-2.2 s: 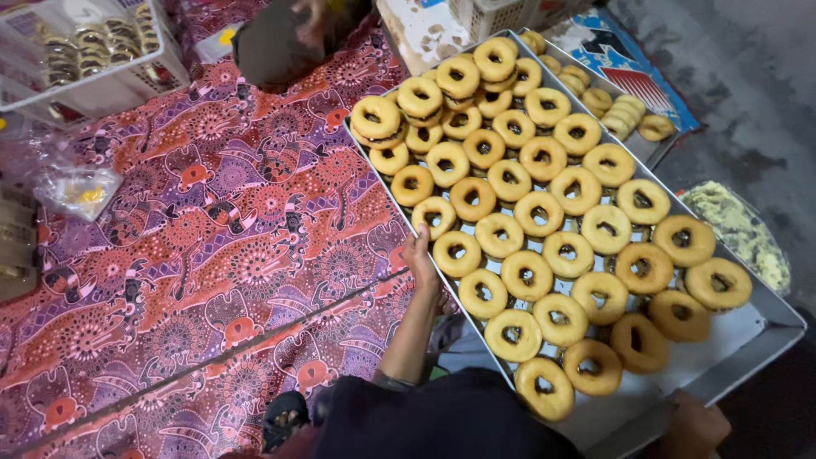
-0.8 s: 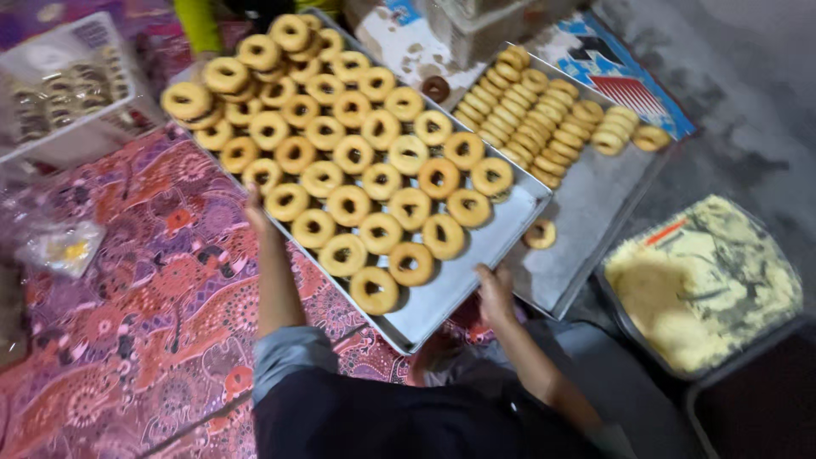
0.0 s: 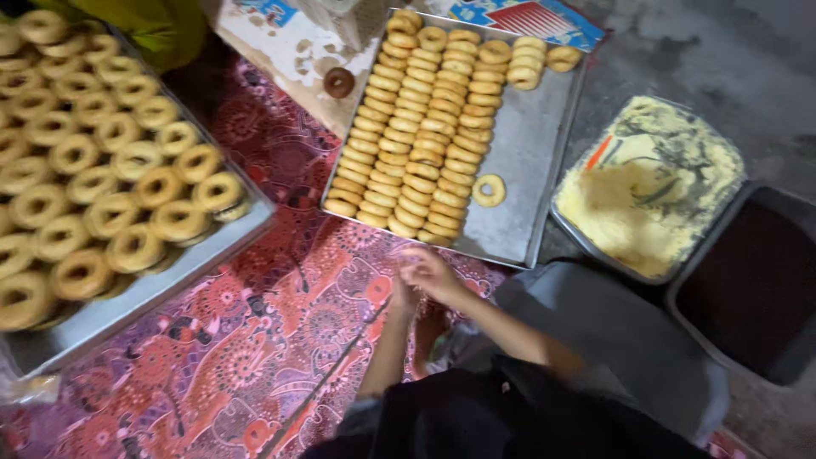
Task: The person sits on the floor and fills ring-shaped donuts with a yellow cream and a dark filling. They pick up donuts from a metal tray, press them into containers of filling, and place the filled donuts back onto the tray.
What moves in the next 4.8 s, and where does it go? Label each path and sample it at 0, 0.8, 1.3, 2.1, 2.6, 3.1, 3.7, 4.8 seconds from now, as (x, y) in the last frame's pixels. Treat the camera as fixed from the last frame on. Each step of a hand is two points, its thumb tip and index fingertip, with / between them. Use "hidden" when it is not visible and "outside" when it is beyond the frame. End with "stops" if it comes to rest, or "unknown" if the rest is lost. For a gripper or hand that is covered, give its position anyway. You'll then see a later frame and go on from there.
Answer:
metal tray with rows of plain donuts: (453, 138) (421, 163) (445, 161) outside outside outside outside outside
left hand: (400, 255)/(417, 251) (403, 281)/(405, 283) (359, 304)/(368, 292) (634, 280)/(642, 274) (678, 395)/(672, 392) (694, 413)/(688, 380) (723, 354)/(733, 333) outside
right hand: (407, 275)/(403, 251) (497, 228)/(496, 218) (497, 199)/(504, 186) outside outside outside/(682, 458) outside (631, 448)/(642, 458)

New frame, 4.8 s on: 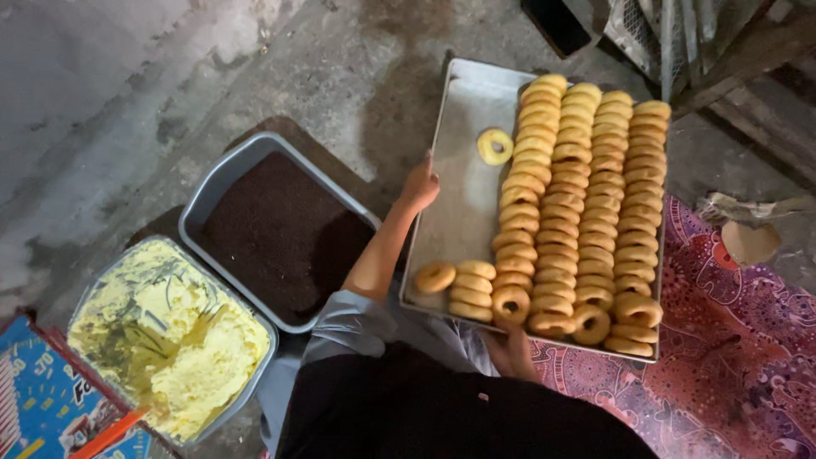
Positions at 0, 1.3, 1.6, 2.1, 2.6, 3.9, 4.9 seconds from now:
metal tray with rows of plain donuts: (546, 210) (518, 224) stops
small bunch of plain donuts: (472, 289) (406, 288) (402, 285) (575, 235) (548, 356) stops
ring donut: hidden hidden hidden hidden (418, 322) outside outside
left hand: (440, 168)/(434, 135) (283, 453)/(279, 445) (297, 423)/(292, 419) (307, 383)/(299, 377) (347, 409)/(347, 394) outside/(296, 441) outside/(281, 444)
right hand: (482, 331)/(489, 318) (418, 306)/(395, 271) (413, 290)/(392, 263) (563, 243)/(589, 215) (400, 333)/(397, 301) (298, 270)/(304, 256) (299, 408)/(276, 400)

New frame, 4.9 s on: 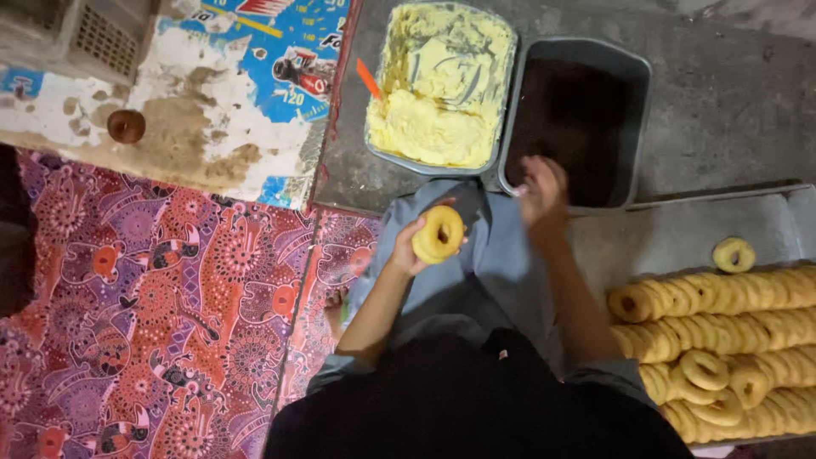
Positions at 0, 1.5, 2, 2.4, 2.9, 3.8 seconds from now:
orange-handled spatula: (370, 80) (454, 107) (456, 146) (448, 162) (507, 141) (507, 174)
ring donut: (441, 231) (386, 234) (379, 237) (373, 242) (371, 240) (358, 249)
ring donut: (431, 244) (396, 242) (390, 245) (385, 250) (382, 247) (371, 256)
left hand: (423, 217)/(452, 203) (387, 231)/(386, 223) (377, 233)/(376, 226) (371, 236)/(370, 229) (369, 235)/(371, 228) (358, 243)/(362, 236)
right hand: (515, 200)/(519, 179) (485, 118)/(486, 117) (464, 152)/(470, 159) (458, 159)/(455, 173) (505, 163)/(503, 158) (495, 198)/(501, 173)

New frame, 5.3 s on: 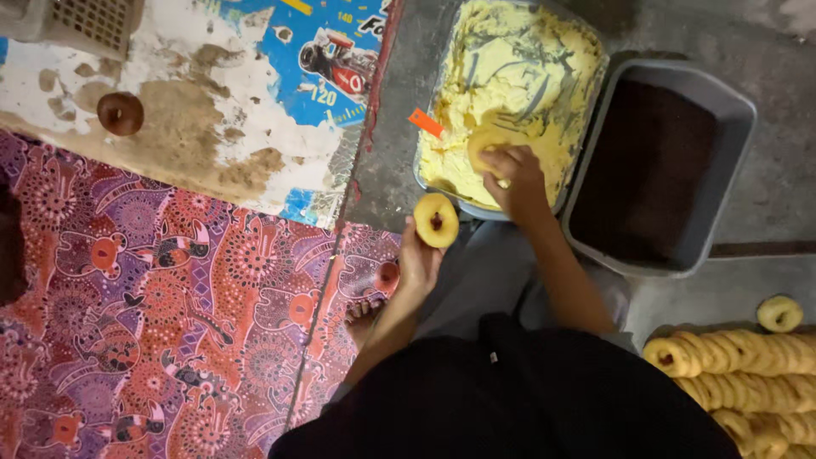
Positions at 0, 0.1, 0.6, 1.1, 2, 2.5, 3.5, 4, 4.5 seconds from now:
ring donut: (491, 150) (492, 154) (496, 146) (498, 186) (623, 165) (677, 148) (724, 134) (652, 107) (676, 218)
ring donut: (436, 221) (437, 216) (442, 205) (444, 196) (534, 188) (606, 143) (629, 132) (620, 126) hidden
left hand: (407, 219)/(429, 207) (407, 216)/(430, 203) (419, 215)/(435, 197) (425, 207)/(438, 189) (521, 183)/(533, 179) (589, 136)/(599, 135) (621, 122)/(619, 116) (593, 118)/(609, 115) (528, 139)/(529, 130)
right hand: (483, 170)/(481, 152) (479, 186)/(474, 167) (475, 181)/(475, 157) (474, 210)/(478, 189) (610, 170)/(618, 159) (665, 168)/(671, 152) (697, 151)/(712, 137) (663, 122)/(686, 108) (671, 222)/(671, 228)

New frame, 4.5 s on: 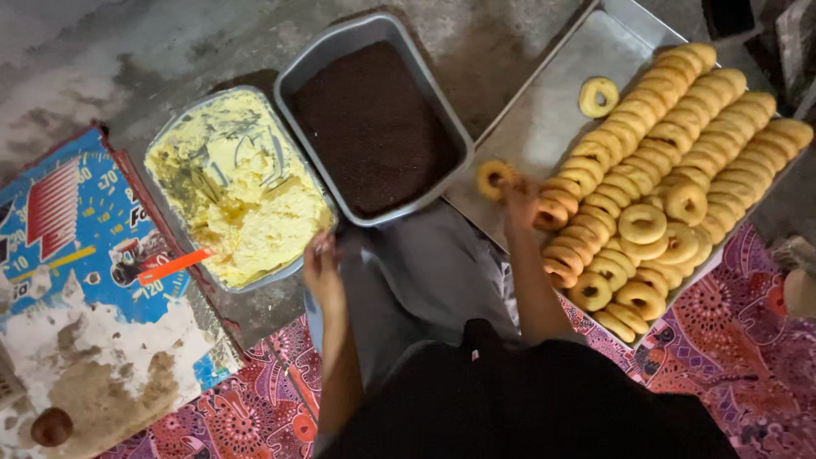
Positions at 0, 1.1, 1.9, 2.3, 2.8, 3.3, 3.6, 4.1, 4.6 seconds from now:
ring donut: (496, 180) (494, 247) stops
ring donut: hidden (364, 341) (292, 394) (288, 324) (289, 380) (302, 368) (346, 308) (388, 210) (468, 206)
ring donut: hidden (369, 347) (319, 382) (318, 367) (309, 371) (309, 371) (347, 320) (373, 213) hidden
left hand: (325, 246)/(324, 235) (346, 339)/(355, 320) (295, 388)/(303, 365) (298, 386)/(306, 362) (290, 390)/(304, 363) (292, 385)/(304, 358) (325, 330)/(341, 304) (359, 218)/(371, 210) (372, 221)/(355, 209)
right hand: (502, 180)/(509, 180) (376, 334)/(369, 325) (323, 379)/(304, 370) (315, 350)/(295, 340) (319, 379)/(293, 378) (333, 384)/(308, 387) (369, 293)/(361, 280) (401, 220)/(399, 204) (480, 208)/(480, 195)

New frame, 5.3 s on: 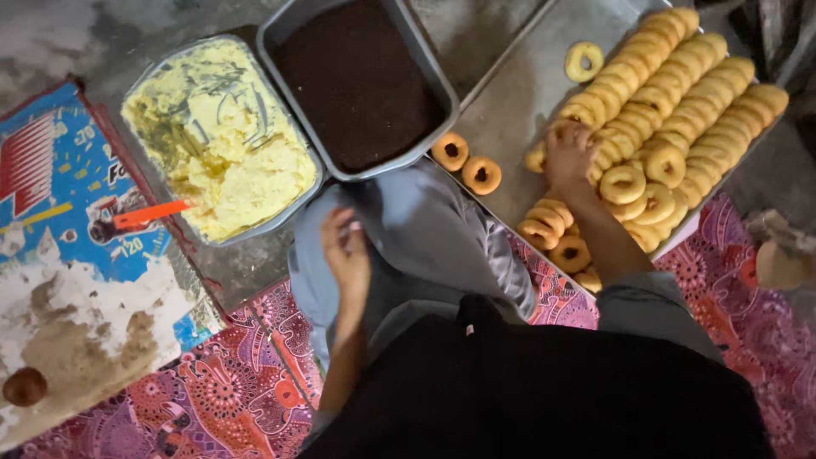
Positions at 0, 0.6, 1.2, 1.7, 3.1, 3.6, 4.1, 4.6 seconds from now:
ring donut: (546, 156) (357, 297) (285, 266) (280, 314) (408, 173) (384, 162) (467, 119) (442, 128)
ring donut: hidden (356, 315) (302, 338) (311, 316) (367, 173) (382, 175) hidden hidden
left hand: (355, 227)/(350, 215) (335, 301)/(359, 281) (271, 349)/(288, 320) (291, 321)/(303, 297) (365, 179)/(357, 170) (368, 168)/(384, 159) (331, 200)/(314, 186) (347, 226)/(348, 213)
right hand: (541, 161)/(563, 125) (366, 304)/(361, 289) (303, 269)/(282, 263) (303, 307)/(277, 301) (428, 171)/(423, 161) (405, 165)/(409, 141) (477, 114)/(487, 104) (575, 88)/(608, 69)

